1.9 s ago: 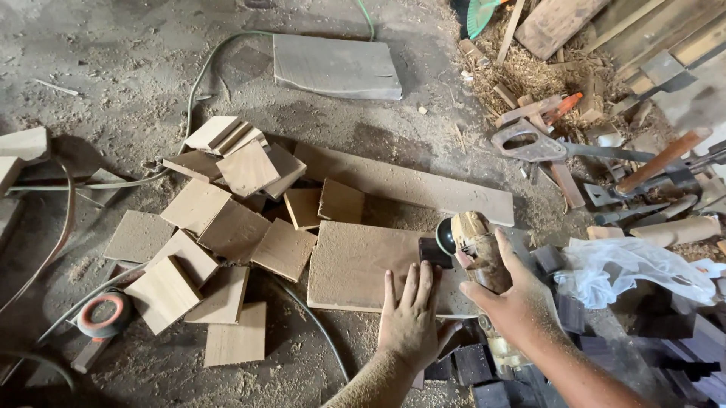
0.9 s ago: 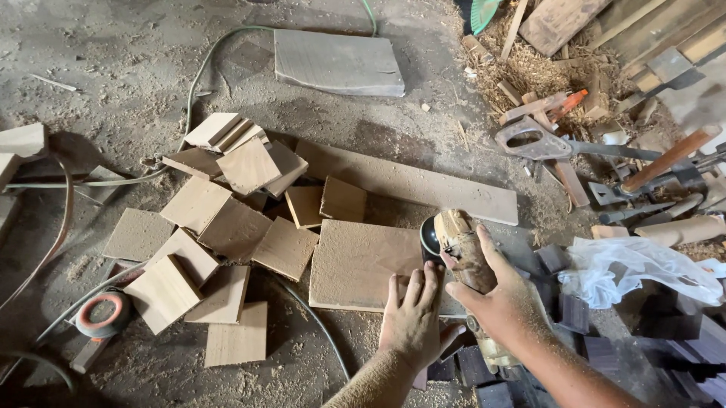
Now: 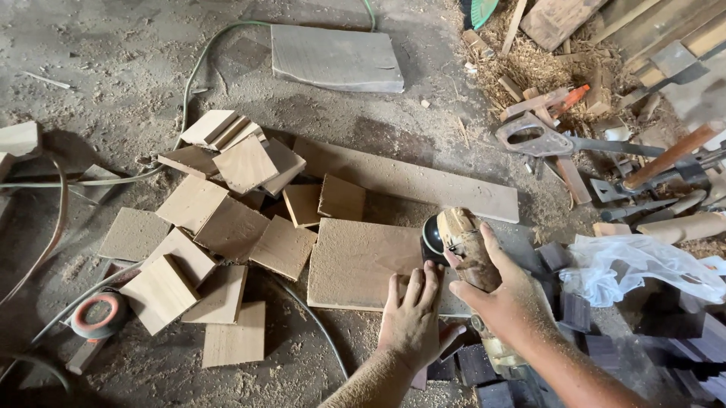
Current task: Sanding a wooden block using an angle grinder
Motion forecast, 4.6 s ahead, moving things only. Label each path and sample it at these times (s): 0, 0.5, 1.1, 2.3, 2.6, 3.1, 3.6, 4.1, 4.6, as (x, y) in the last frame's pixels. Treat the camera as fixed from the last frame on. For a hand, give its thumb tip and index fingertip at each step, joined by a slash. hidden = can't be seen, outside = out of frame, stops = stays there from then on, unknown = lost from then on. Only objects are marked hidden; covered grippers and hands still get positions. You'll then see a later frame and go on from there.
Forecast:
angle grinder: (468, 254) (475, 254) (476, 256) (462, 255) (482, 258) (530, 268) (508, 257) (481, 252) (476, 252)
left hand: (463, 326)/(437, 267) (464, 326)/(438, 268) (467, 326)/(436, 267) (462, 327)/(437, 270) (464, 326)/(437, 269) (450, 287)/(427, 259) (460, 305)/(445, 261) (461, 312)/(442, 262) (462, 312)/(442, 262)
right hand: (459, 291)/(486, 224) (464, 292)/(496, 223) (465, 293)/(497, 227) (455, 293)/(482, 225) (472, 296)/(503, 230) (513, 301)/(553, 242) (493, 295)/(532, 234) (471, 288)/(500, 223) (465, 287)/(495, 223)

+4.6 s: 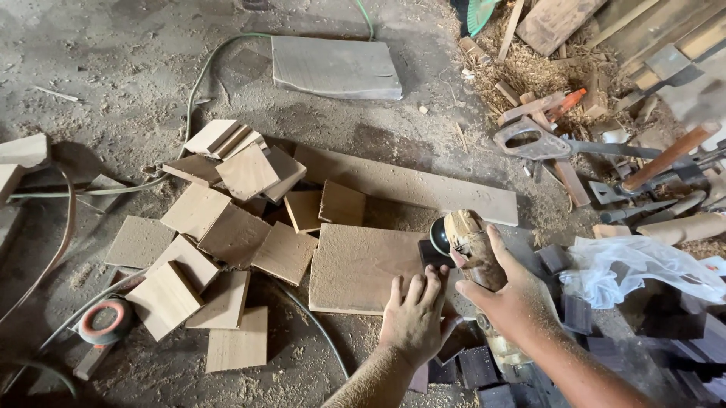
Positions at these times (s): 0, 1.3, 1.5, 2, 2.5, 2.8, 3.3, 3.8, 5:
angle grinder: (474, 254) (463, 259) (477, 255) (516, 250) (527, 255) (508, 256) (483, 271) (471, 271) (474, 268)
left hand: (462, 314)/(441, 264) (455, 318)/(437, 269) (457, 319)/(436, 268) (447, 286)/(428, 263) (436, 261)/(433, 247) (450, 311)/(436, 284) (462, 330)/(438, 279) (464, 334)/(439, 279) (460, 337)/(439, 281)
right hand: (464, 289)/(493, 225) (458, 298)/(482, 230) (468, 291)/(497, 226) (500, 283)/(540, 225) (508, 289)/(548, 231) (491, 293)/(532, 232) (473, 307)/(505, 244) (462, 309)/(490, 242) (462, 302)/(496, 236)

